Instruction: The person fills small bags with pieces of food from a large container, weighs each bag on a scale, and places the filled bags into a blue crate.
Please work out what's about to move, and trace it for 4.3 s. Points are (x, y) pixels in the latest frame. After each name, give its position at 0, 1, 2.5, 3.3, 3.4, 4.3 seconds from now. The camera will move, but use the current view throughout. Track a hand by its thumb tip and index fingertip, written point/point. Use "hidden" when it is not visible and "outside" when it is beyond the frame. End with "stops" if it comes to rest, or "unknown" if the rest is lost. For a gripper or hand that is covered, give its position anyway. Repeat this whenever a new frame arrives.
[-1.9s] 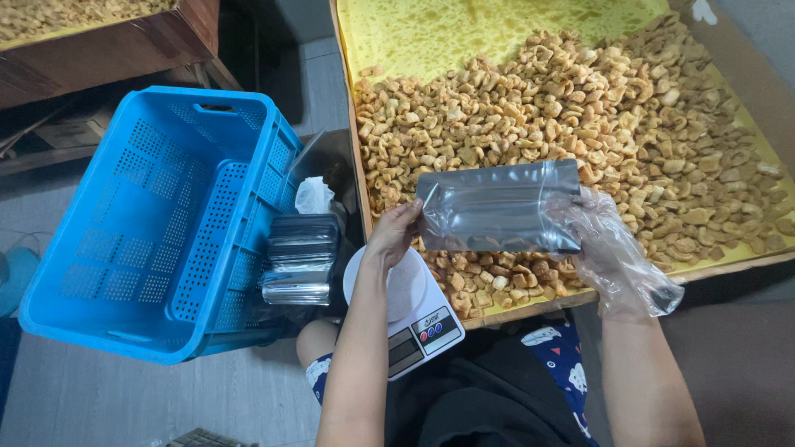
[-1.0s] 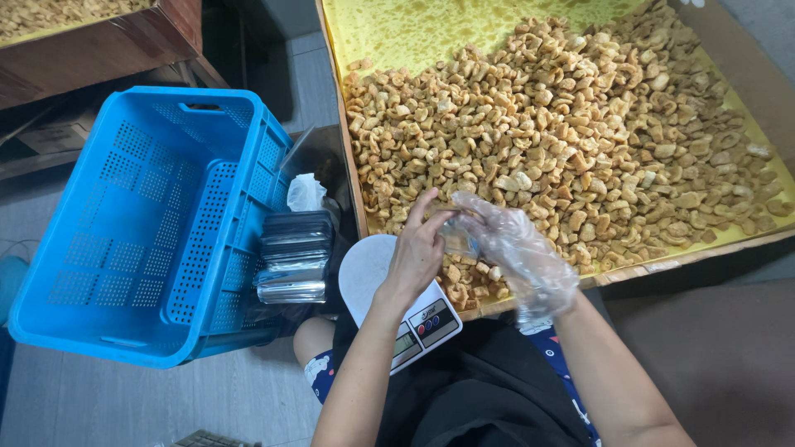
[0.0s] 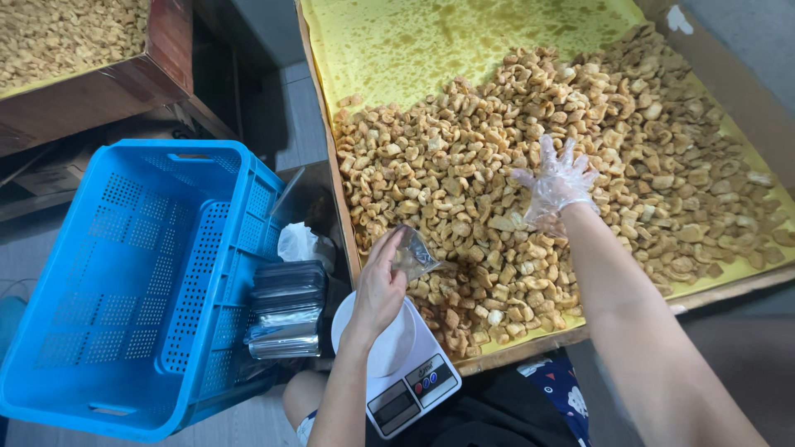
clear and silver zip pouch: (415, 253) (424, 250) (426, 255) (447, 253) (450, 253) (426, 255)
handful of golden snack pieces: hidden (514, 224) hidden (475, 202) (451, 198) hidden
left hand: (395, 272)/(399, 229) (402, 262)/(407, 222) (412, 263)/(404, 222) (434, 253)/(422, 214) (436, 249)/(425, 211) (419, 263)/(405, 221)
right hand: (530, 211)/(532, 150) (501, 238)/(496, 217) (497, 273)/(517, 238) (471, 174)/(468, 155) (450, 162)/(444, 153) (481, 257)/(471, 204)

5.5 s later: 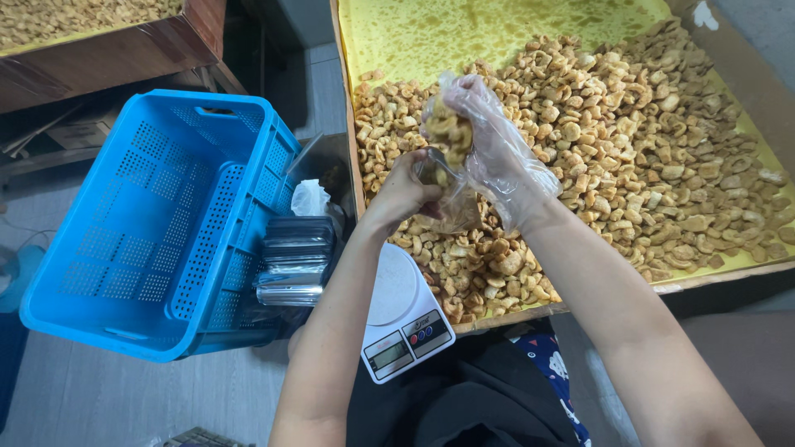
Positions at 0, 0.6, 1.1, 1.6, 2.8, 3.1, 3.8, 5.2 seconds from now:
clear and silver zip pouch: (448, 192) (438, 200) (431, 201) (429, 193) (424, 205) (427, 208) (447, 207) (414, 208)
handful of golden snack pieces: (447, 130) hidden hidden hidden hidden hidden (449, 164) hidden
left hand: (438, 193)/(422, 156) (426, 204)/(422, 167) (414, 195)/(408, 159) (412, 208)/(413, 165) (409, 207)/(408, 168) (411, 210)/(409, 171) (434, 211)/(431, 171) (397, 210)/(393, 163)
right hand: (449, 97)/(451, 91) (476, 193)/(485, 174) (472, 287)/(450, 246) (468, 212)/(463, 213) (504, 222)/(489, 214) (489, 273)/(485, 235) (451, 173)/(446, 150) (483, 292)/(464, 262)

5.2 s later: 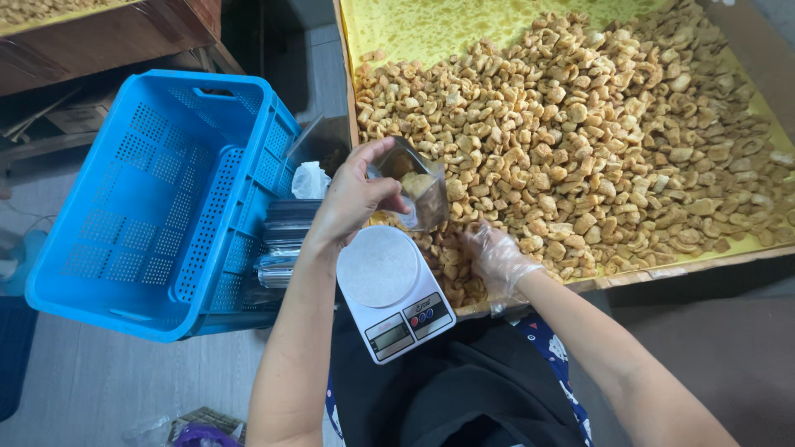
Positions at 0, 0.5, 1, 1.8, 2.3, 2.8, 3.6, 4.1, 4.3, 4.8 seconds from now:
clear and silver zip pouch: (412, 186) (429, 192) (445, 191) (370, 222) (359, 260) (345, 279) (364, 210) (381, 165) (369, 143) (359, 116)
left hand: (395, 188)/(391, 140) (415, 195)/(410, 150) (431, 195)/(434, 153) (346, 238)/(337, 185) (348, 259)/(329, 218) (292, 315)/(259, 253) (331, 169)/(316, 179) (351, 127)/(330, 136) (320, 150)/(245, 65) (346, 167)/(258, 102)
right hand: (484, 273)/(466, 244) (485, 252)/(468, 238) (445, 153)/(447, 125) (465, 195)/(462, 184) (457, 219)/(454, 206) (467, 221)/(464, 209) (447, 231)/(432, 243) (451, 194)/(420, 184) (444, 188)/(409, 180) (433, 176)/(407, 161)

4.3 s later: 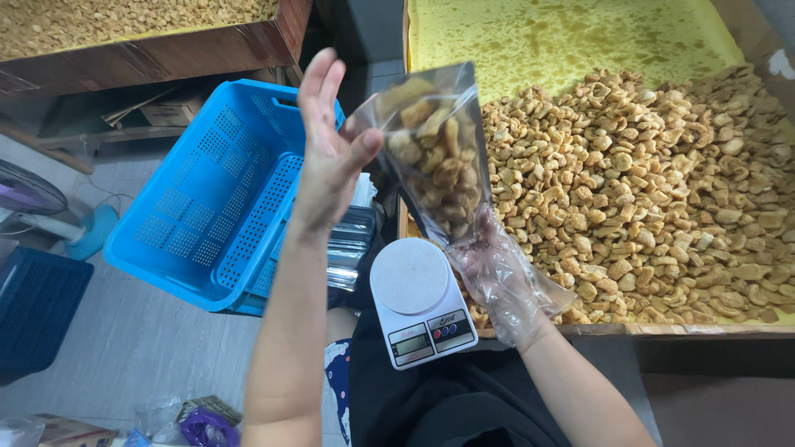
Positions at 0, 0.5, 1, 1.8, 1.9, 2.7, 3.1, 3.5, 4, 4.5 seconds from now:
clear and silver zip pouch: (432, 155) (427, 133) (442, 142) (434, 190) (433, 184) (412, 238) (410, 255) (399, 256) (399, 256) (409, 253)
left hand: (394, 153)/(345, 83) (409, 173)/(343, 115) (400, 175)/(352, 102) (421, 179)/(406, 170) (418, 178)/(406, 162) (394, 250)/(387, 244) (394, 273)/(394, 238) (373, 268)/(368, 216) (362, 264)/(354, 213) (391, 247)/(392, 241)
right hand: (488, 210)/(457, 198) (479, 197)/(457, 182) (489, 199)/(459, 188) (485, 223)/(460, 210) (484, 221)/(461, 212) (520, 273)/(511, 249) (506, 262)/(503, 248) (508, 239)/(494, 225) (402, 231)/(388, 206) (470, 260)/(466, 244)

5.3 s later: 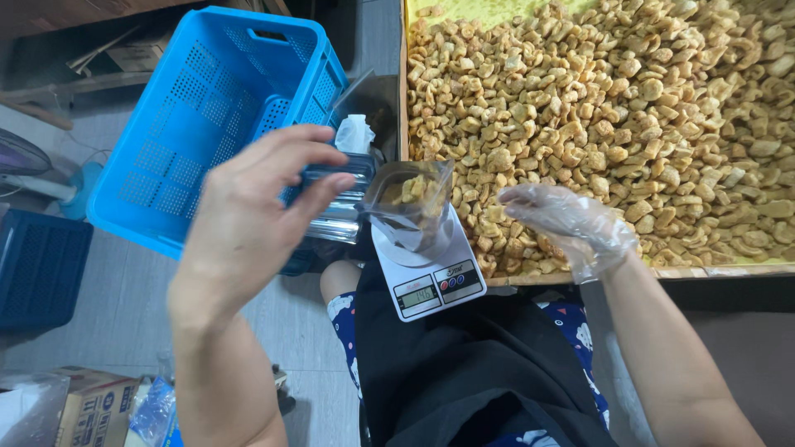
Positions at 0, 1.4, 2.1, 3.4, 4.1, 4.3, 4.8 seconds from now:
clear and silver zip pouch: (411, 206) (422, 142) (424, 135) (425, 338) (429, 340) (430, 337) (422, 350)
left hand: (347, 183)/(336, 160) (403, 97)/(397, 96) (421, 57)/(406, 69) (405, 285)/(401, 246) (416, 276)/(406, 270) (382, 291)/(374, 284) (397, 289)/(384, 283)
right hand: (504, 214)/(499, 202) (497, 174)/(467, 166) (477, 189)/(447, 184) (435, 271)/(436, 271) (441, 266)/(431, 267) (443, 266)/(439, 262) (429, 274)/(424, 280)

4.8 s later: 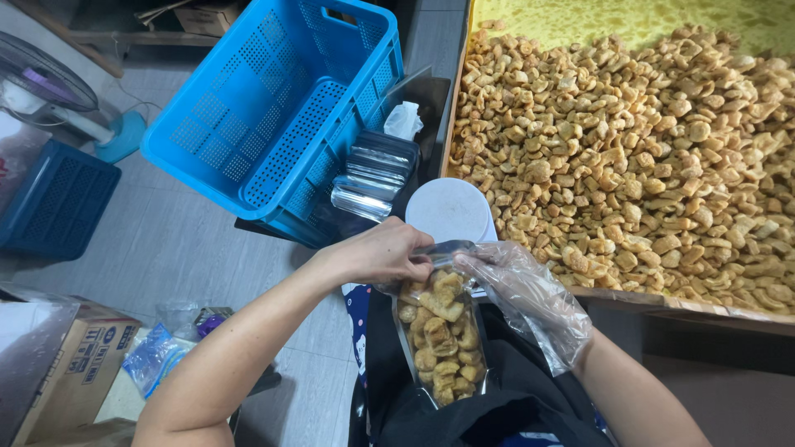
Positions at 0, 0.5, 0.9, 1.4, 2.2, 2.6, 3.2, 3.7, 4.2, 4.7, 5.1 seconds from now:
clear and silver zip pouch: (442, 328) (440, 328) (418, 321) (205, 93) (305, 213) (310, 217) (264, 185) (264, 185) (264, 185) hidden hidden
clear and silver zip pouch: hidden hidden hidden hidden hidden hidden hidden (365, 210) (340, 189) (510, 139) (602, 159)
left hand: (424, 268)/(411, 262) (386, 275)/(378, 272) (363, 271)/(373, 242) (180, 94)/(187, 70) (293, 190)/(292, 188) (308, 201)/(303, 196) (330, 189)/(330, 200) (365, 218)/(369, 208) (344, 187)/(348, 190) (524, 171)/(517, 173) (602, 194)/(591, 192)
right hand: (458, 260)/(450, 267) (458, 259)/(448, 253) (426, 252)/(413, 255) (218, 59)/(181, 35) (295, 179)/(291, 175) (300, 186)/(293, 186) (310, 134)/(300, 126) (372, 176)/(365, 167) (411, 161)/(401, 153) (540, 167)/(528, 166) (624, 196)/(606, 198)

